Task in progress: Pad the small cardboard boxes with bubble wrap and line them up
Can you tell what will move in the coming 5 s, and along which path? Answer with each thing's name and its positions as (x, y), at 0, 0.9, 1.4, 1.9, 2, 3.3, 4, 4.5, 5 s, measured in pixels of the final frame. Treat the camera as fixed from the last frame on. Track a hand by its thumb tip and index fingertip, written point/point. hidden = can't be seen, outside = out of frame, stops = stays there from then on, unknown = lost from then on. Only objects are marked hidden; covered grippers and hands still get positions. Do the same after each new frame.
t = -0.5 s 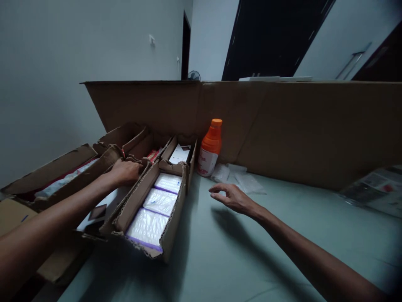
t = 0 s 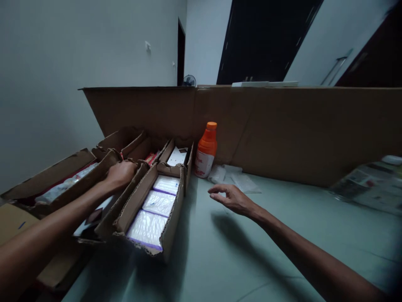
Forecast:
bubble wrap sheet: hidden hidden hidden hidden hidden (159, 152) (229, 174) stops
bubble wrap sheet: hidden (45, 187) (45, 187) (45, 187) (45, 187) (45, 187) (45, 187) (92, 168) (65, 135)
left hand: (133, 171)/(133, 174) (139, 200)/(148, 191) (136, 201)/(149, 195) (136, 200)/(148, 197) (136, 200)/(148, 197) (138, 199)/(147, 198) (78, 167)/(90, 161) (96, 176)/(93, 181) (69, 140)/(57, 140)
right hand: (211, 193)/(207, 193) (199, 154)/(195, 153) (181, 162)/(169, 166) unknown

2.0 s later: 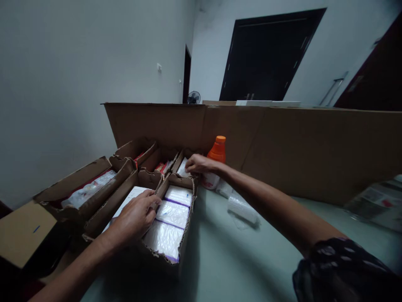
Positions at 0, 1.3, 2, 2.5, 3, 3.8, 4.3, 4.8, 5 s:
bubble wrap sheet: hidden (168, 162) (237, 187) (237, 187) (237, 187) hidden hidden hidden hidden
bubble wrap sheet: (82, 195) (82, 195) (82, 195) (113, 175) (109, 147) (242, 189) (235, 197) stops
left hand: (151, 209)/(161, 207) (152, 208)/(161, 208) (103, 174)/(112, 169) (112, 184)/(108, 189) (105, 150)/(93, 150) (147, 154)/(147, 153) unknown
right hand: (186, 170)/(189, 173) (166, 157)/(163, 156) (253, 200)/(250, 198) (250, 220)/(243, 216) (255, 218)/(249, 210) (235, 185)/(239, 178) (230, 192)/(230, 186) stops

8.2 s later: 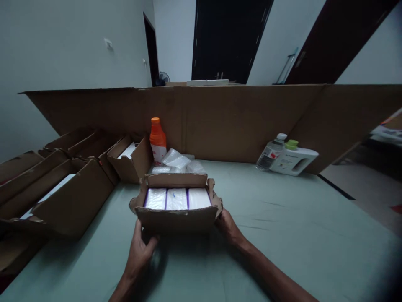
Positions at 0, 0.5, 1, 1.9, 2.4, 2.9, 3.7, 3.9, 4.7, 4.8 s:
cardboard box of purple-edged tissue packs: (177, 206) (185, 203) (178, 202) (181, 191) stops
bubble wrap sheet: (176, 159) (175, 159) (232, 191) (233, 196) (233, 203) (225, 227) (217, 270) (213, 278) (207, 271) (208, 273)
left hand: (156, 230)/(146, 211) (162, 226)/(154, 216) (163, 227)/(156, 218) (164, 213)/(156, 203) (170, 262)/(168, 245) (192, 292)/(199, 268) outside/(211, 286) outside/(209, 287) (195, 274)/(194, 246) (196, 280)/(197, 248)
right hand: (206, 211)/(201, 200) (187, 167)/(182, 161) (239, 192)/(239, 197) (231, 221)/(221, 203) (237, 233)/(230, 230) (231, 254)/(226, 255) outside/(214, 294) outside/(220, 295) (216, 278)/(213, 263) (218, 286)/(213, 264)

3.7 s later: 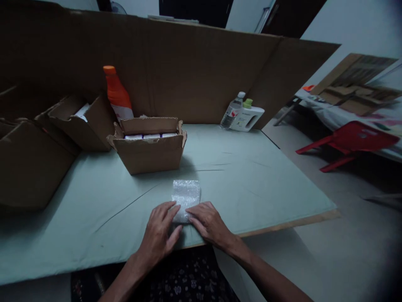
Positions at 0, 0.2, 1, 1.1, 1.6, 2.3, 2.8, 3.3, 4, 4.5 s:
bubble wrap sheet: (186, 200) (183, 204) (179, 200) (179, 200) (178, 202) (149, 194) (162, 198) (161, 190) (154, 129) (155, 122)
left hand: (177, 223)/(180, 208) (174, 221)/(179, 209) (169, 206)/(168, 189) (171, 209)/(170, 189) (169, 209)/(170, 190) (150, 194)/(144, 170) (138, 210)/(140, 211) (143, 198)/(147, 191) (135, 141)/(139, 145) (148, 129)/(138, 138)
right hand: (189, 217)/(183, 213) (193, 219)/(187, 211) (185, 204)/(183, 197) (187, 208)/(183, 197) (184, 209)/(181, 203) (164, 192)/(163, 197) (192, 180)/(193, 185) (191, 183)/(185, 176) (176, 135)/(171, 139) (167, 129)/(172, 137)

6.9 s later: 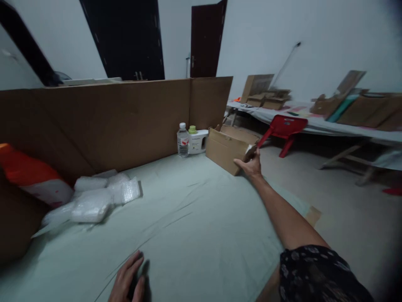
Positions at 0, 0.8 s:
cardboard box of purple-edged tissue packs: (230, 151) (197, 157)
right hand: (236, 159)/(256, 147) (145, 256)/(139, 243)

